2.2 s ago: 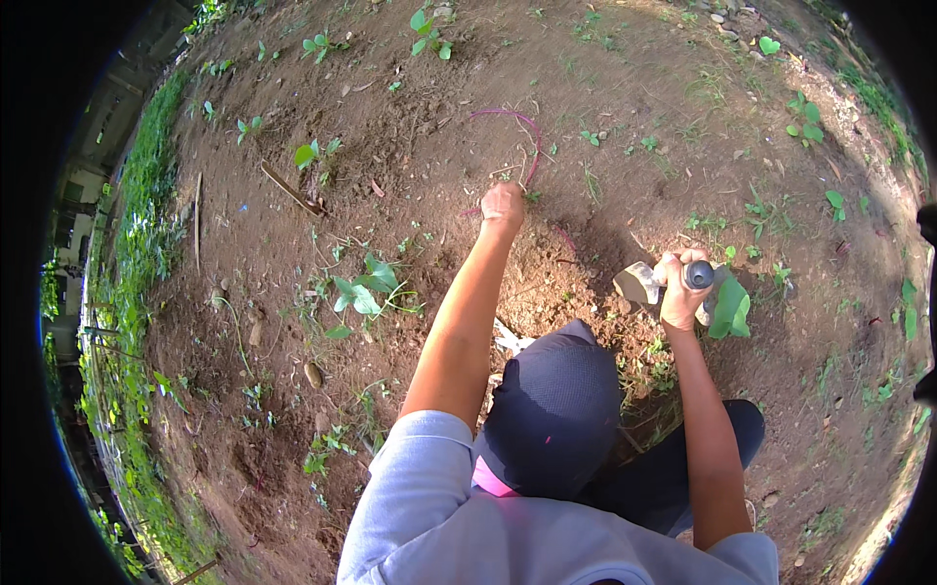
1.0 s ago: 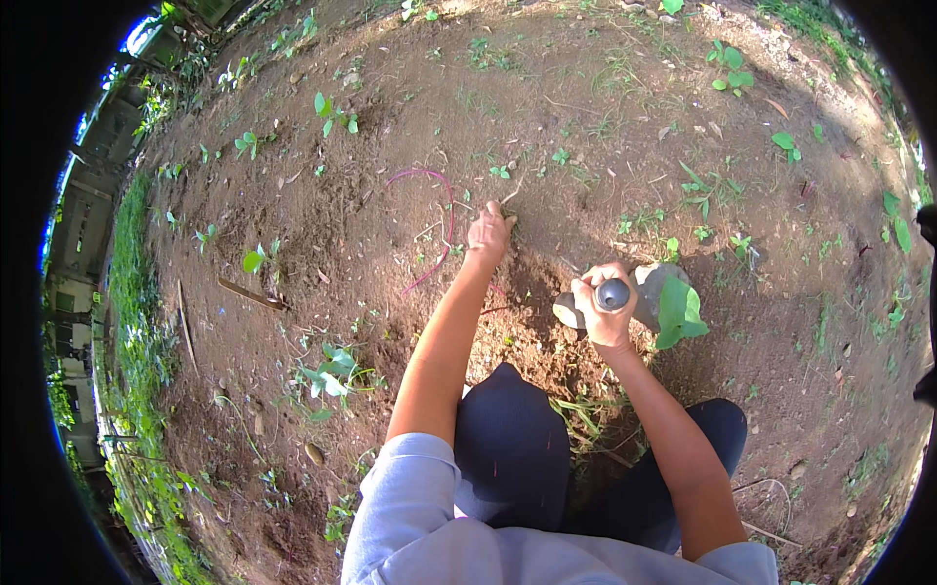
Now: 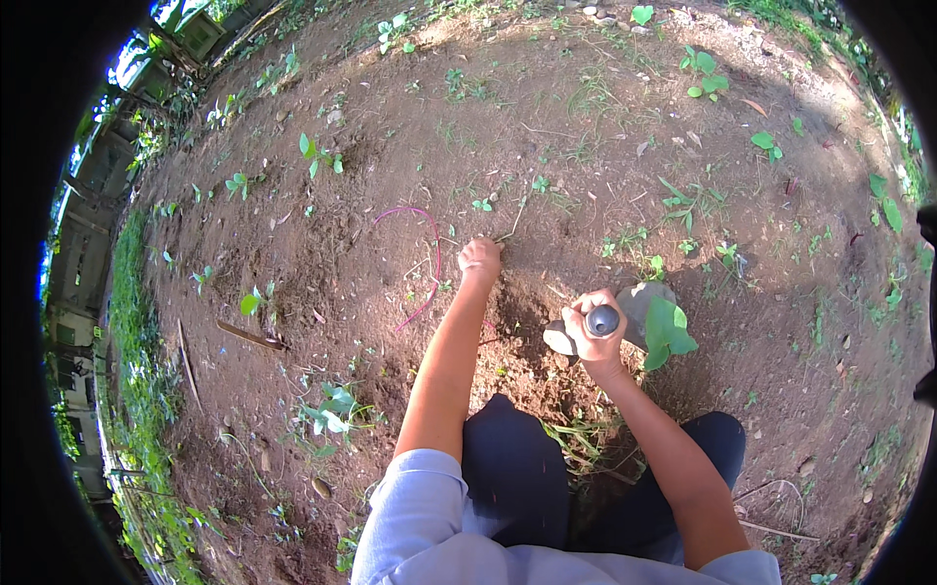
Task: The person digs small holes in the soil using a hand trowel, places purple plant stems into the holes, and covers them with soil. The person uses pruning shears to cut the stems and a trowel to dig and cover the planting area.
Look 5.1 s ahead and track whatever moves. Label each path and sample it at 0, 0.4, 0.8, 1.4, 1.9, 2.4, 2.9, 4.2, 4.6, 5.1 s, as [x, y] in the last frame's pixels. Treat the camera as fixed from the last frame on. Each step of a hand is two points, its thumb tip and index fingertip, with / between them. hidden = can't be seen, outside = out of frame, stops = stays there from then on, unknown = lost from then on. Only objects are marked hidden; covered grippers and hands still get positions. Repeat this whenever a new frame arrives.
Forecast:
hand trowel with dark handle: [578, 333] [579, 330] [577, 330] [587, 322] [594, 329] [562, 358] [587, 340] [620, 214] [722, 184] [714, 211]
left hand: [494, 246]/[489, 250] [495, 241]/[488, 247] [497, 243]/[492, 250] [411, 522]/[407, 524] [434, 372]/[435, 370] [492, 439]/[492, 426] [505, 435]/[504, 421] [565, 261]/[570, 245] [623, 282]/[611, 248] [629, 278]/[613, 247]
right hand: [565, 311]/[586, 311] [569, 308]/[588, 308] [566, 308]/[585, 309] [589, 289]/[600, 288] [607, 295]/[616, 290] [540, 355]/[557, 351] [569, 335]/[589, 326] [585, 189]/[608, 192] [703, 138]/[720, 141] [720, 145]/[729, 164]

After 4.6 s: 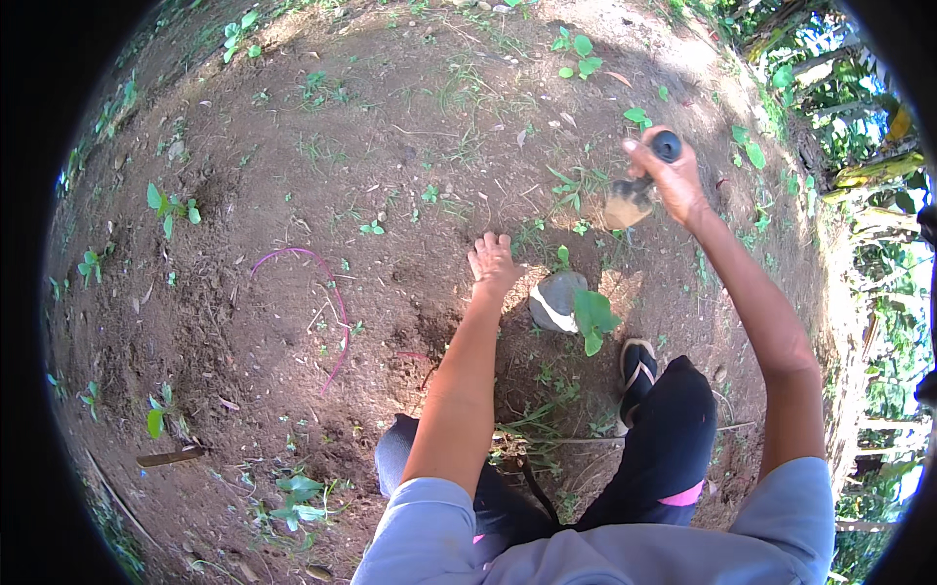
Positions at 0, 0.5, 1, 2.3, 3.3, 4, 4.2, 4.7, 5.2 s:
hand trowel with dark handle: [641, 187] [623, 204] [539, 180] [514, 182] [550, 165] [546, 185] [533, 155] [516, 194] [546, 182]
left hand: [524, 271]/[504, 241] [528, 267]/[507, 241] [519, 260]/[503, 251] [502, 239]/[504, 252] [551, 258]/[527, 264] [490, 269]/[487, 272] [501, 262]/[492, 263] [495, 264]/[493, 274] [511, 365]/[497, 370]
right hand: [624, 147]/[638, 147] [629, 145]/[634, 159] [542, 122]/[546, 135] [493, 123]/[501, 132] [534, 111]/[542, 121] [520, 138]/[530, 144] [531, 104]/[537, 114] [502, 134]/[514, 142] [522, 136]/[533, 143]

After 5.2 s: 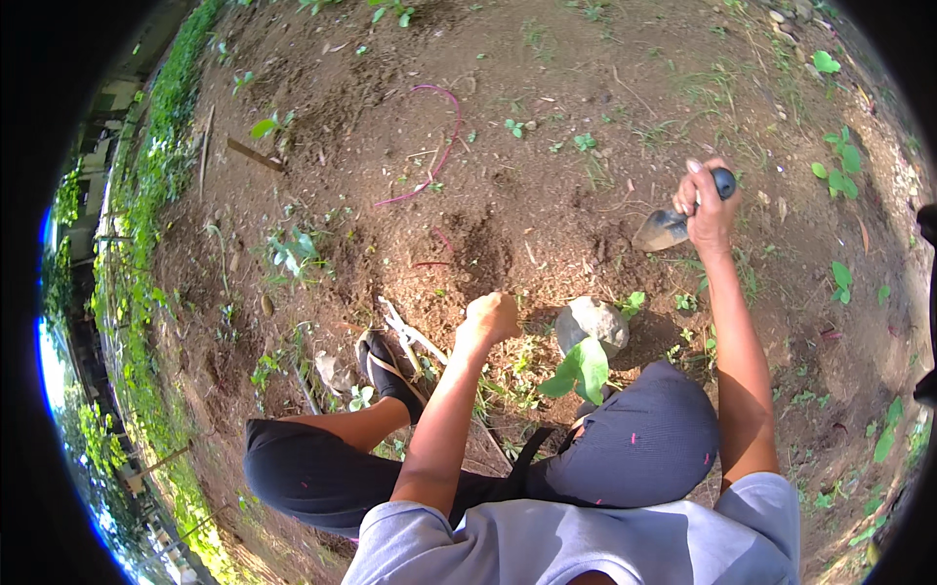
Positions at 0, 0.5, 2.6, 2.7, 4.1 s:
hand trowel with dark handle: [678, 219] [679, 218] [680, 236] [681, 248] [674, 187]
left hand: [514, 332]/[504, 323] [608, 266]/[600, 219] [624, 277]/[624, 230] [624, 277]/[625, 236] [604, 232]/[614, 228]
right hand: [691, 155]/[699, 173] [695, 173]/[699, 189] [696, 190]/[707, 200] [697, 216]/[709, 225] [684, 143]/[691, 149]

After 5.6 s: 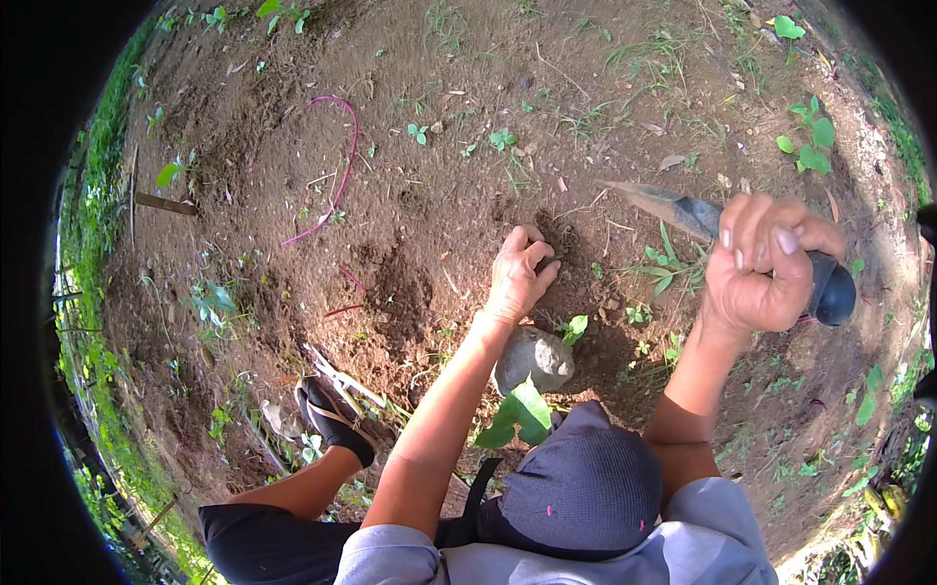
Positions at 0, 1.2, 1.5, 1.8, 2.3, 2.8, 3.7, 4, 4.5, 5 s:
hand trowel with dark handle: [709, 224] [618, 184] [637, 227] [695, 245] [614, 200] [609, 226] [630, 232] [612, 183] [673, 248] [622, 193]
left hand: [555, 267]/[548, 247] [573, 276]/[569, 257] [555, 256]/[550, 230] [567, 271]/[569, 259] [549, 253]/[546, 232] [573, 282]/[575, 274] [574, 282]/[573, 266] [576, 284]/[574, 270] [571, 276]/[574, 266] [569, 279]/[576, 263]
right hand: [742, 208]/[767, 205] [630, 134]/[643, 144] [670, 188]/[682, 200] [741, 264]/[773, 258] [635, 150]/[649, 159] [630, 218]/[664, 215] [638, 216]/[670, 213] [628, 124]/[640, 134] [701, 247]/[729, 243] [653, 137]/[667, 154]

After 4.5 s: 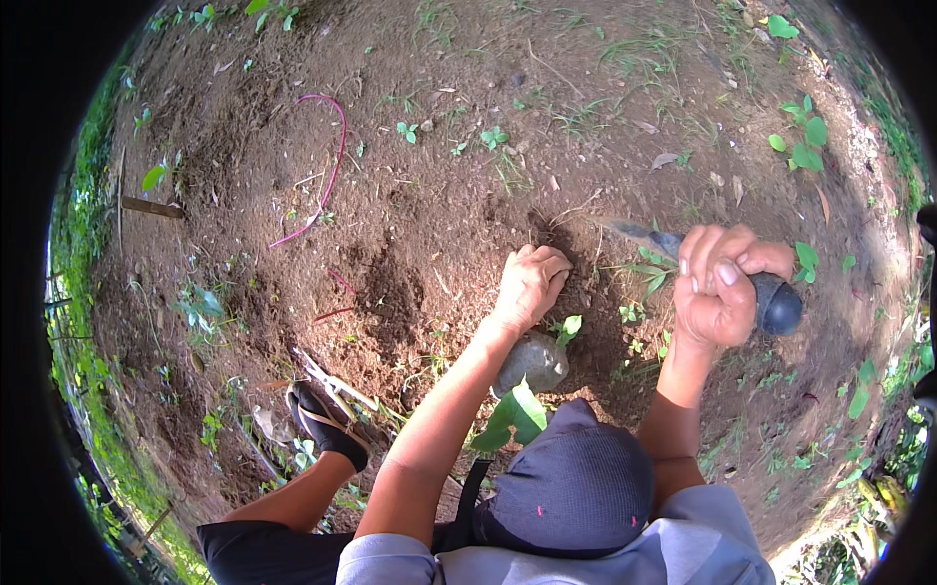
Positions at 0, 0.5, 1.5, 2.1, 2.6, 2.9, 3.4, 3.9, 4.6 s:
hand trowel with dark handle: [671, 249] [616, 191] [629, 254] [631, 238] [647, 275] [598, 235] [617, 280] [615, 213] [670, 163]
pruning shears with cream handles: [325, 380] [325, 380] [325, 380] [325, 380] [325, 380] [323, 376] [283, 393] [292, 256] [504, 204]
long curved purple stem: [341, 155] [341, 155] [341, 155] [392, 160] [403, 184] stops
left hand: [563, 275]/[566, 265] [561, 278]/[569, 262] [345, 205]/[348, 203] [413, 232]/[399, 213] [323, 385]/[328, 400] [346, 381]/[333, 387] [280, 390]/[282, 391] [286, 276]/[301, 276] [511, 229]/[510, 209]
right hand: [698, 248]/[726, 244] [647, 136]/[661, 152] [656, 238]/[674, 234] [646, 228]/[678, 221] [682, 267]/[702, 260] [606, 193]/[626, 195] [622, 272]/[645, 273] [611, 155]/[624, 156] [499, 216]/[493, 207]

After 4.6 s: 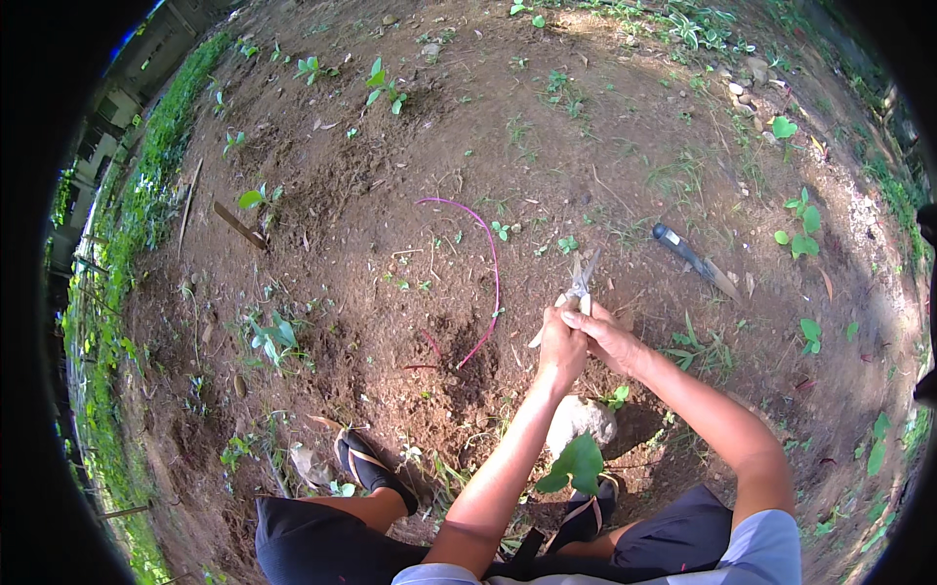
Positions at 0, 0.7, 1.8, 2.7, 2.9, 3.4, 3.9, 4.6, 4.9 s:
pruning shears with cream handles: [577, 294] [619, 297] [575, 323] [573, 318] [575, 316] [596, 315] [594, 310] [577, 310] [573, 309]
long curved purple stem: [495, 263] [495, 254] [543, 244] [544, 251] [542, 220] [540, 209] [539, 223] [556, 256] [555, 257]
short purple stem cuttings: hidden hidden hidden hidden [542, 337] [533, 269] [533, 307] [534, 329] [532, 329]
left hand: [580, 314]/[578, 300] [487, 337]/[482, 328] [542, 314]/[550, 316] [545, 323]/[550, 328] [541, 323]/[547, 326] [546, 263]/[536, 252] [535, 284]/[536, 281] [541, 320]/[543, 310] [535, 320]/[537, 310]
right hand: [575, 302]/[564, 299] [612, 299]/[601, 284] [580, 301]/[569, 329] [569, 301]/[570, 329] [575, 297]/[572, 328] [602, 300]/[586, 325] [598, 293]/[584, 318] [571, 295]/[572, 318] [565, 298]/[574, 322]

